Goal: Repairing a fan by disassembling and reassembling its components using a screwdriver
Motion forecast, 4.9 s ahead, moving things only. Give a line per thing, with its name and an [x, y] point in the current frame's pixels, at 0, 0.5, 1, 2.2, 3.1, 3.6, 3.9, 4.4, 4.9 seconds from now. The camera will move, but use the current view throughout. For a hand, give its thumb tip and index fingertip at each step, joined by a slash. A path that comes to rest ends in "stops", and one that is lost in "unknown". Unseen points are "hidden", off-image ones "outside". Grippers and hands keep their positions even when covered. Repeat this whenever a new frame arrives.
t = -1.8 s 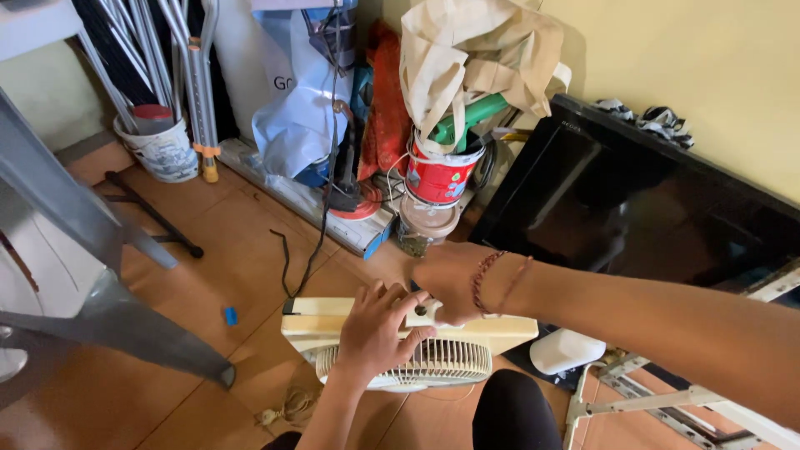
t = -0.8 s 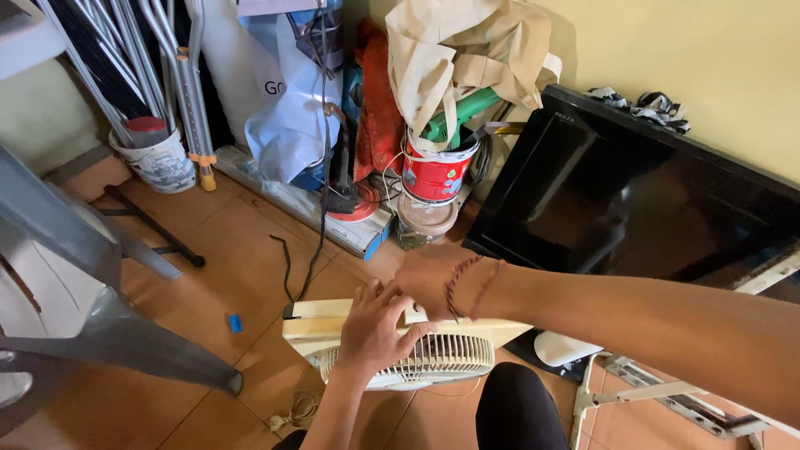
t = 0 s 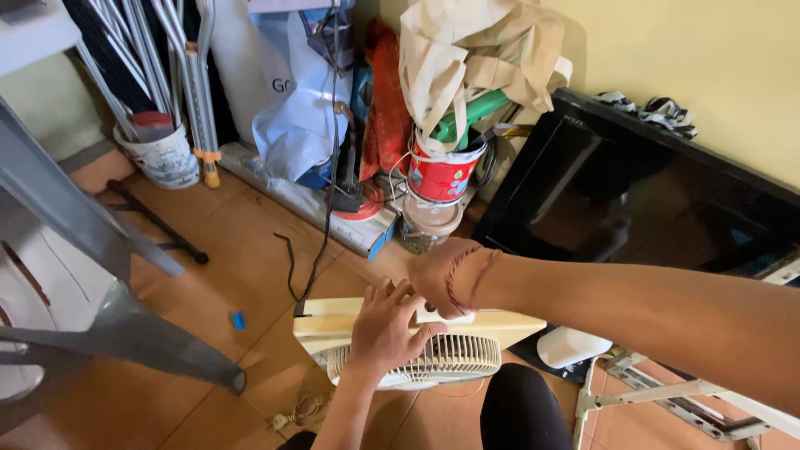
cream box fan: [415, 342] [409, 344] [411, 351] [430, 339] [430, 353] [431, 338] [441, 344] [428, 343] [428, 347]
dark-handled screwdriver: hidden [426, 275] hidden hidden [451, 273] hidden hidden hidden hidden
left hand: [447, 326]/[421, 305] [442, 323]/[428, 292] [448, 329]/[424, 301] [452, 332]/[439, 302] [453, 343]/[436, 304] [450, 336]/[436, 314] [451, 338]/[441, 319] [436, 336]/[419, 319] [444, 337]/[420, 317]
right hand: [443, 301]/[448, 300] [453, 314]/[465, 317] [413, 287]/[421, 282] [438, 237]/[464, 276] [431, 241]/[445, 282] [404, 317]/[410, 336] [400, 327]/[441, 324] [400, 266]/[441, 300] [424, 243]/[445, 288]

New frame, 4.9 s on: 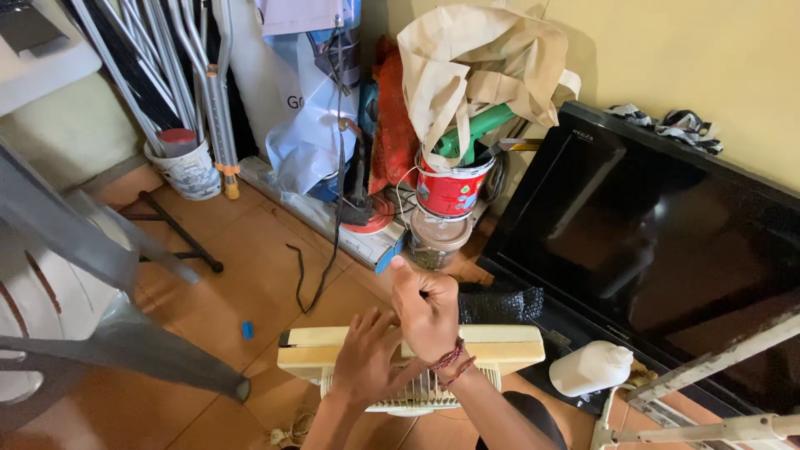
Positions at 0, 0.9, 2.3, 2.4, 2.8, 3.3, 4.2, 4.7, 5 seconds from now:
cream box fan: [412, 366] [407, 362] [408, 359] [409, 360] [412, 367] [415, 370] [420, 368] [379, 380] [369, 405]
dark-handled screwdriver: hidden hidden hidden hidden hidden hidden [529, 352] [490, 386] [391, 404]
left hand: [429, 357]/[407, 335] [415, 364]/[396, 341] [401, 358]/[396, 346] [404, 356]/[396, 346] [431, 358]/[402, 344] [439, 353]/[414, 325] [400, 335]/[393, 336] [404, 366]/[378, 359] [326, 414]/[315, 393]
right hand: [397, 261]/[419, 309] [417, 252]/[423, 303] [442, 255]/[434, 305] [447, 254]/[436, 306] [421, 244]/[435, 288] [472, 331]/[478, 322] [424, 350]/[435, 317] [402, 398]/[408, 374] [371, 443]/[365, 418]

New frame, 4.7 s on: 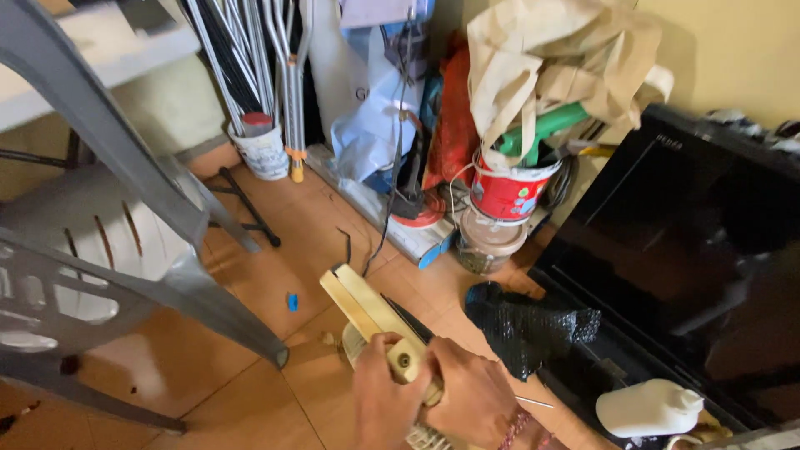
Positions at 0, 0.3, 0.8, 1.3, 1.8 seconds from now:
cream box fan: [402, 369] [390, 393] [371, 427] [390, 405] [387, 412]
dark-handled screwdriver: [519, 399] [412, 395] [445, 397] [467, 399] hidden
left hand: [430, 360]/[405, 348] [348, 393]/[341, 371] [274, 444]/[272, 430] [292, 421]/[284, 393] [298, 426]/[293, 407]
right hand: [422, 392]/[433, 369] [386, 429]/[384, 404] [421, 402]/[418, 376] [436, 435]/[444, 382] outside

